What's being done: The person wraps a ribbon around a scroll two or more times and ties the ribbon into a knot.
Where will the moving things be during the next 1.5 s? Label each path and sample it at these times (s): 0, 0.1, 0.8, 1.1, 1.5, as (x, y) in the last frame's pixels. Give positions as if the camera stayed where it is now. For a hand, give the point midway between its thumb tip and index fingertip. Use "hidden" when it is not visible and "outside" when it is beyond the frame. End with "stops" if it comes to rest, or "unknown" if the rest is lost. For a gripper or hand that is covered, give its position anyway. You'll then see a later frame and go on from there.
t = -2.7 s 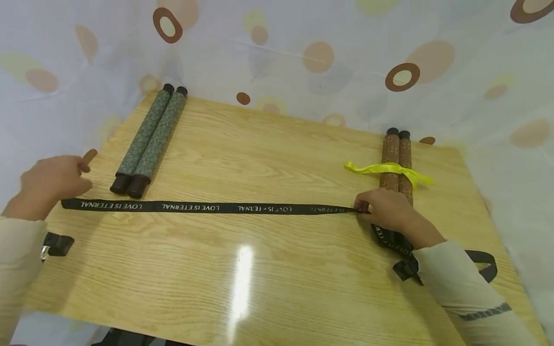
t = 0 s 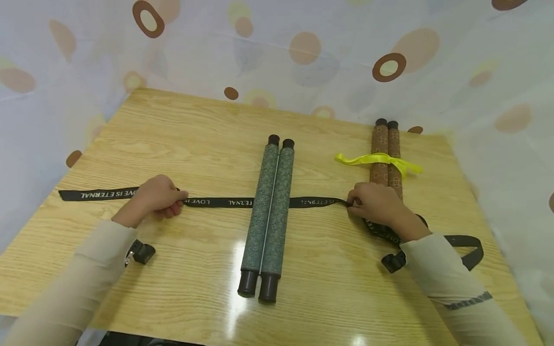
black ribbon with white lettering: (301, 202) (300, 204) (252, 193) stops
left hand: (194, 200) (191, 193) (142, 121) (117, 108) (82, 94)
right hand: (351, 206) (352, 206) (361, 213) (366, 205) (400, 195)

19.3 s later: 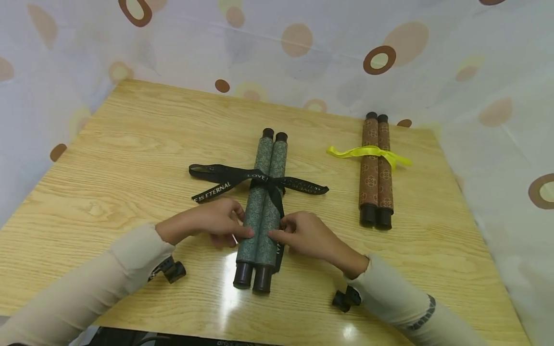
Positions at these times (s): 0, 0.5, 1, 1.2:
green patterned double scroll: (264, 203) (268, 199) (300, 179) hidden
black ribbon with white lettering: (268, 181) (271, 176) (305, 155) hidden
left hand: (256, 227) (261, 223) (291, 202) unknown
right hand: (280, 231) (283, 223) (314, 201) unknown

